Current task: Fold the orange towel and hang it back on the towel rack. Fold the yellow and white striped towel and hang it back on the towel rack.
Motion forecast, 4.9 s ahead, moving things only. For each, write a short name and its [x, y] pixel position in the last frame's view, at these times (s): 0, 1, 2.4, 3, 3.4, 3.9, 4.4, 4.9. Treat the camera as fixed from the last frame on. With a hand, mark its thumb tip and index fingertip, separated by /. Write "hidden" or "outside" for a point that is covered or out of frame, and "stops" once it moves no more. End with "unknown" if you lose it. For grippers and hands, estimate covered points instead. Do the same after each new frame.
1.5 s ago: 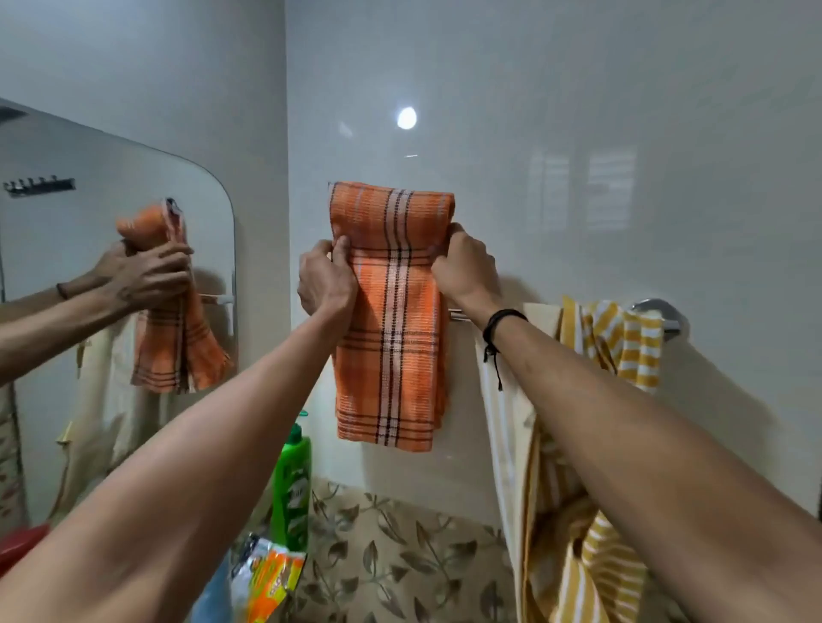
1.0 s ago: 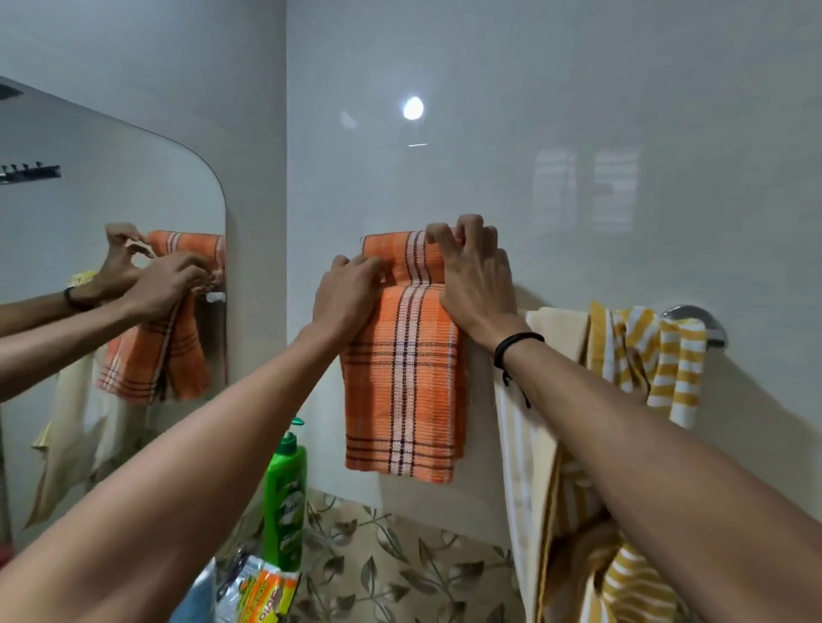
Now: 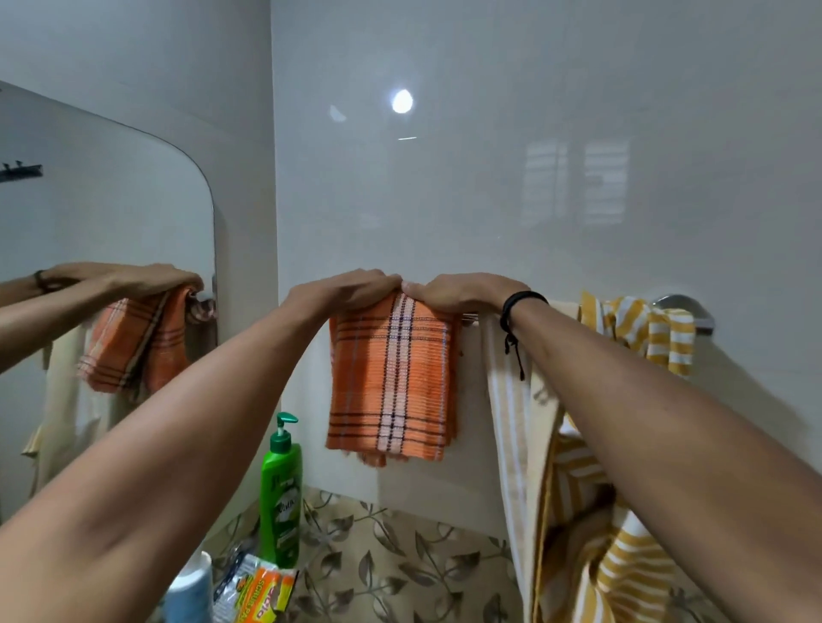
yellow and white striped towel: [584, 462] [581, 466] outside outside outside outside outside outside
left hand: [403, 280]/[399, 309] [462, 282]/[457, 291] outside outside outside outside outside outside
right hand: [396, 285]/[422, 318] [557, 331]/[527, 309] outside outside outside outside unknown

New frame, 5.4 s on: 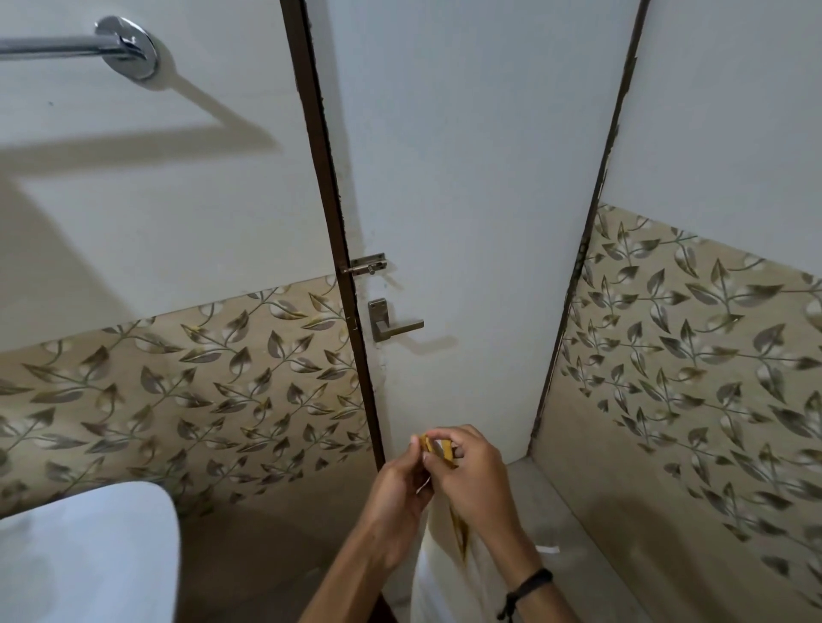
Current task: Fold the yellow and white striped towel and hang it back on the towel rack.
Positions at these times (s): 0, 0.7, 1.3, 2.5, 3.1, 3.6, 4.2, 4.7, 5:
yellow and white striped towel: [450, 552] [443, 528] [450, 497] [432, 531] [434, 518] [422, 527] [423, 515] [414, 498] [459, 485]
left hand: [419, 441]/[449, 449] [429, 450]/[449, 456] [383, 413]/[397, 416] [440, 441]/[443, 433] [396, 430]/[409, 444] [382, 434]/[396, 441] [372, 422]/[390, 428] [310, 400]/[327, 406] [324, 392]/[334, 389]
right hand: [425, 451]/[424, 435] [456, 439]/[446, 425] [508, 399]/[501, 393] [437, 449]/[429, 426] [488, 458]/[470, 413] [491, 493]/[499, 480] [476, 507]/[487, 512] [524, 462]/[546, 463] [545, 425]/[565, 432]

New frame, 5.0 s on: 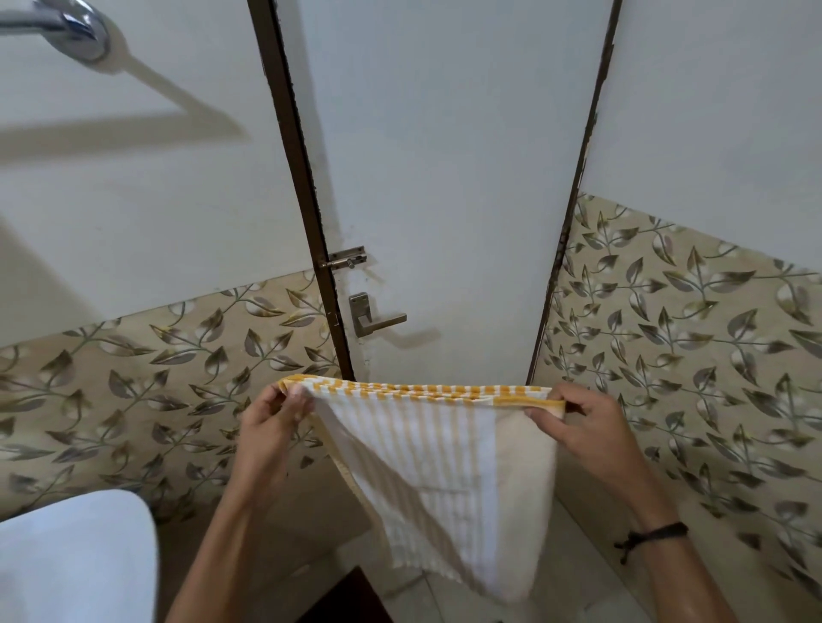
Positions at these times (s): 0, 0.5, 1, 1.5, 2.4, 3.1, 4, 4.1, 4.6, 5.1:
yellow and white striped towel: [443, 482] [438, 484] [419, 531] [439, 550] [398, 522] [437, 503] [437, 504] [434, 518] [412, 536] [416, 539]
left hand: [302, 392]/[313, 389] [308, 391]/[314, 390] [366, 422]/[369, 430] [429, 449]/[438, 441] [396, 451]/[409, 437] [374, 423]/[384, 414] [403, 463]/[414, 458] [390, 453]/[398, 451] [393, 465]/[359, 424] [380, 499]/[335, 432]
right hand: [528, 417]/[547, 424] [531, 415]/[561, 423] [483, 424]/[486, 416] [420, 449]/[424, 424] [450, 488]/[451, 464] [460, 443]/[473, 432] [479, 390]/[467, 413] [475, 410]/[462, 419] [454, 465]/[444, 472] [457, 458]/[450, 471]

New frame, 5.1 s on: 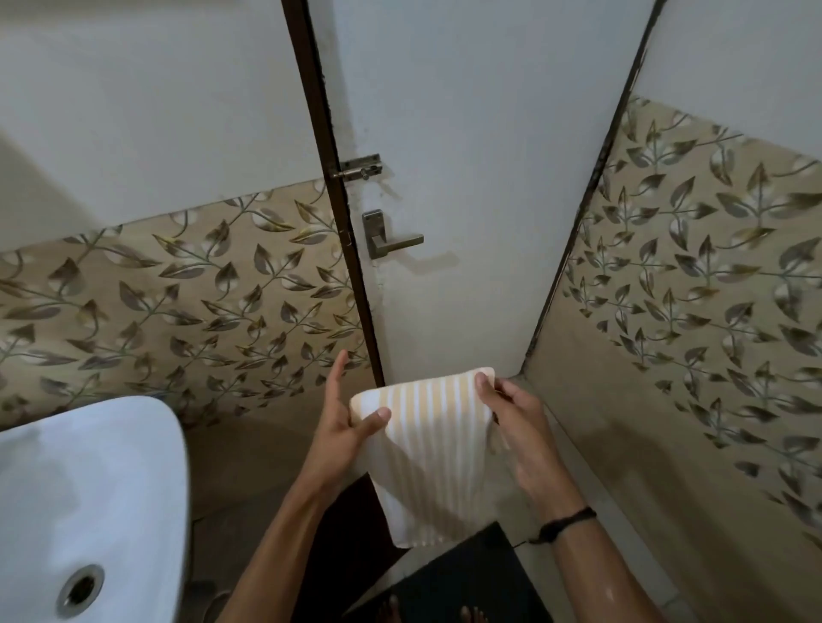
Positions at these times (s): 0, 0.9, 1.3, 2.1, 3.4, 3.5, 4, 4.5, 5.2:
yellow and white striped towel: [430, 452] [423, 452] [424, 448] [416, 397] [425, 336] [414, 332] [290, 285] outside outside
left hand: [395, 414]/[350, 349] [399, 403]/[319, 335] [384, 409]/[339, 349] [370, 333]/[362, 300] [360, 261]/[342, 240] [343, 248]/[316, 224] [190, 203]/[199, 214] outside outside
right hand: [475, 380]/[466, 392] [468, 404]/[490, 377] [471, 386]/[474, 377] [487, 329]/[495, 318] [497, 220]/[491, 218] [475, 201]/[472, 198] [348, 107]/[338, 100] outside outside

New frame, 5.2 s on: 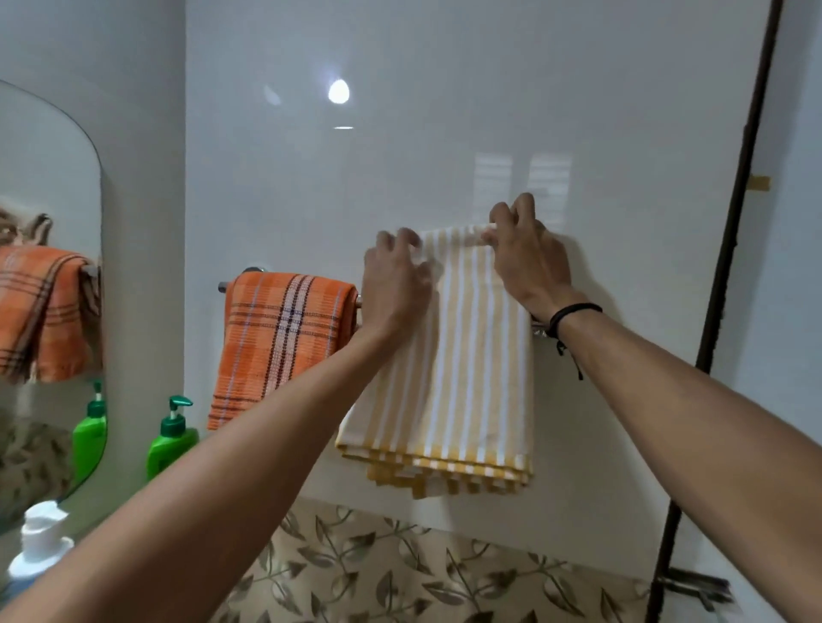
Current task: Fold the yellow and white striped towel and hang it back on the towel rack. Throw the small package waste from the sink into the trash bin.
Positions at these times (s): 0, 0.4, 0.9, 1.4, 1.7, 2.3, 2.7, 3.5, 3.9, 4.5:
yellow and white striped towel: [447, 366] [431, 374] [440, 381] [440, 382] [447, 401] stops
orange-yellow and silver sachets: [130, 580] [130, 580] [130, 580] [130, 580] [130, 580] [130, 580] [130, 580] [130, 580] [130, 583] [188, 562]
left hand: [422, 263]/[418, 246] [464, 273]/[438, 299] [448, 292]/[435, 305] [443, 337]/[432, 283] [430, 365]/[421, 313] outside/[328, 574] outside outside outside outside
right hand: [493, 230]/[502, 226] [485, 258]/[495, 257] [449, 335]/[473, 332] [449, 349]/[460, 294] [483, 372]/[499, 349] outside/[393, 619] outside outside [118, 620]/[108, 622] [169, 600]/[156, 592]

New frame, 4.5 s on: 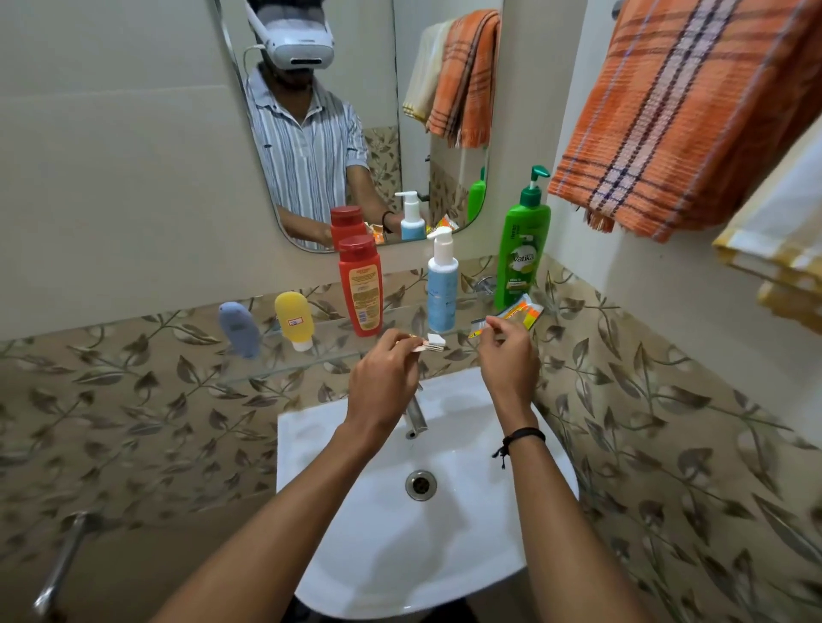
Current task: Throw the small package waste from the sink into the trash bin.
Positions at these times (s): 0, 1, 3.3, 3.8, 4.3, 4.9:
white and red-orange sachet: [428, 343] [111, 503] hidden hidden [248, 571] hidden
orange-yellow and silver sachets: [516, 316] [265, 420] hidden [269, 549] [270, 568] hidden
left hand: [417, 354]/[418, 342] [114, 498]/[124, 477] unknown
right hand: [492, 326]/[488, 318] [214, 457]/[212, 461] unknown

